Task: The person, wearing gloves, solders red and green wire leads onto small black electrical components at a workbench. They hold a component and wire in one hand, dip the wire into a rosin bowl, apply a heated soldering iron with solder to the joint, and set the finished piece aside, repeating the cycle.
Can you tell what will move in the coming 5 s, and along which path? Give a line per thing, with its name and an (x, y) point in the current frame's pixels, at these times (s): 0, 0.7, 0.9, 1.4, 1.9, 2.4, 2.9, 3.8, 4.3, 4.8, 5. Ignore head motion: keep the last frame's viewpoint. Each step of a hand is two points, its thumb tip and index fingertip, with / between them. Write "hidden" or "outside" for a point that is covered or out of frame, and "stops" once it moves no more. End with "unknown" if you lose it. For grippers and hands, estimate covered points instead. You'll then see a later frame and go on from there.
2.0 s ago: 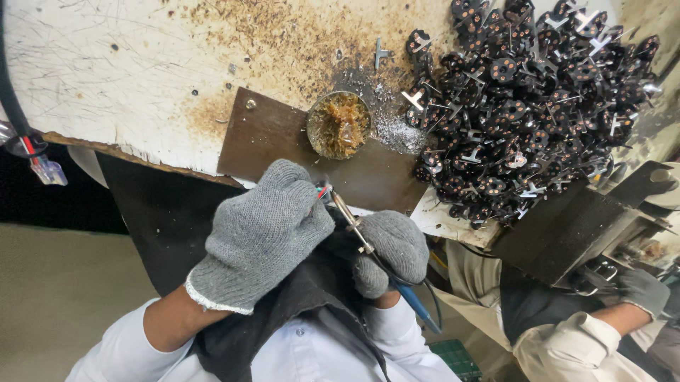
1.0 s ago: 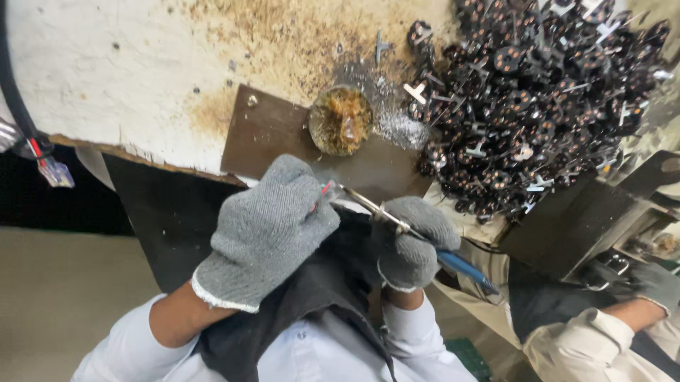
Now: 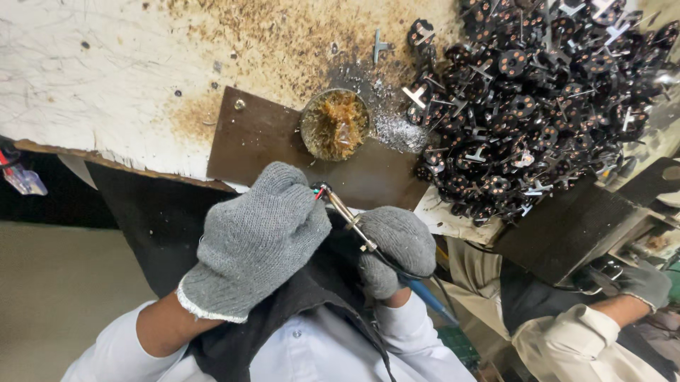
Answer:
blue-handled soldering iron: (387, 260) (391, 249) (380, 261) (404, 245) stops
right hand: (355, 254)/(360, 229) (360, 234)/(359, 223) (358, 240)/(358, 222) (376, 233)/(378, 216) (367, 224)/(368, 212) (366, 224)/(365, 212) (372, 229)/(375, 210) (376, 237)/(379, 217) stops

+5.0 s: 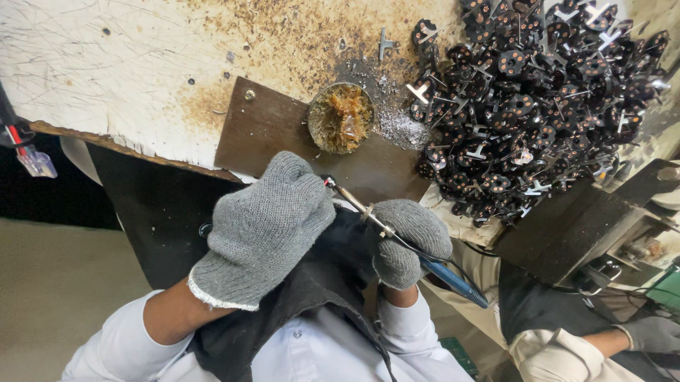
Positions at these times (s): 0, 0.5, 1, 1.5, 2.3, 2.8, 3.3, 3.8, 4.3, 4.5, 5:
blue-handled soldering iron: (406, 245) (398, 250) (399, 240) (397, 243) (394, 244) (398, 245) (400, 243) (520, 299) (433, 226) (407, 237) (425, 227)
black cable with red and green leads: (324, 183) (325, 183) (325, 181) (326, 180) (326, 180) (326, 181) (327, 182) (327, 183) (257, 185) (258, 177) (259, 179)
small round black component: (328, 180) (328, 180) (328, 178) (330, 177) (328, 177) (328, 178) (330, 180) (329, 179) (272, 162) (274, 155) (276, 156)
small round black component: hidden hidden hidden hidden hidden hidden (433, 158) (433, 158) (433, 159) (393, 178) hidden
left hand: (327, 208)/(320, 197) (328, 209)/(320, 197) (327, 207)/(319, 198) (327, 207)/(319, 196) (327, 207)/(318, 197) (329, 207)/(321, 195) (327, 208)/(320, 196) (330, 203)/(321, 194) (271, 173)/(255, 176) (275, 169)/(261, 170) (276, 173)/(262, 171)
right hand: (378, 239)/(380, 218) (371, 241)/(373, 222) (371, 238)/(372, 219) (368, 234)/(369, 217) (367, 237)/(366, 221) (371, 236)/(369, 221) (371, 240)/(369, 226) (450, 233)/(447, 212) (419, 191)/(442, 182) (399, 196)/(418, 194) (404, 190)/(435, 193)

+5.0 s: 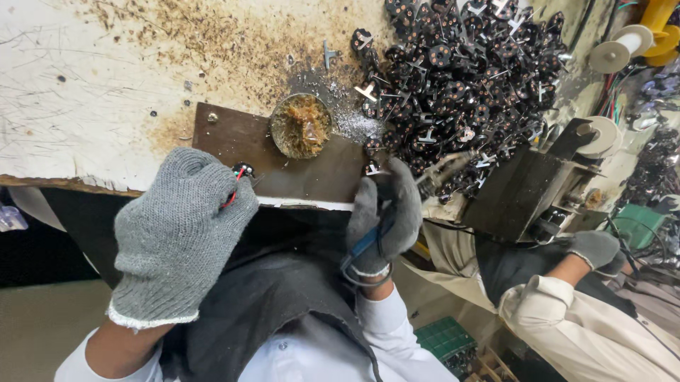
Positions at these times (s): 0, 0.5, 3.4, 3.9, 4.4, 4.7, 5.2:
blue-handled soldering iron: (393, 212) (319, 226) (317, 181) (301, 176) (380, 217) (415, 216) (363, 236)
black cable with red and green leads: hidden hidden hidden outside outside (284, 256) (321, 229)
right hand: (369, 183)/(396, 180) (300, 205)/(299, 191) (298, 181)/(309, 166) (574, 219)/(574, 218) (397, 193)/(397, 180) (395, 211)/(409, 187) (331, 236)/(366, 201)

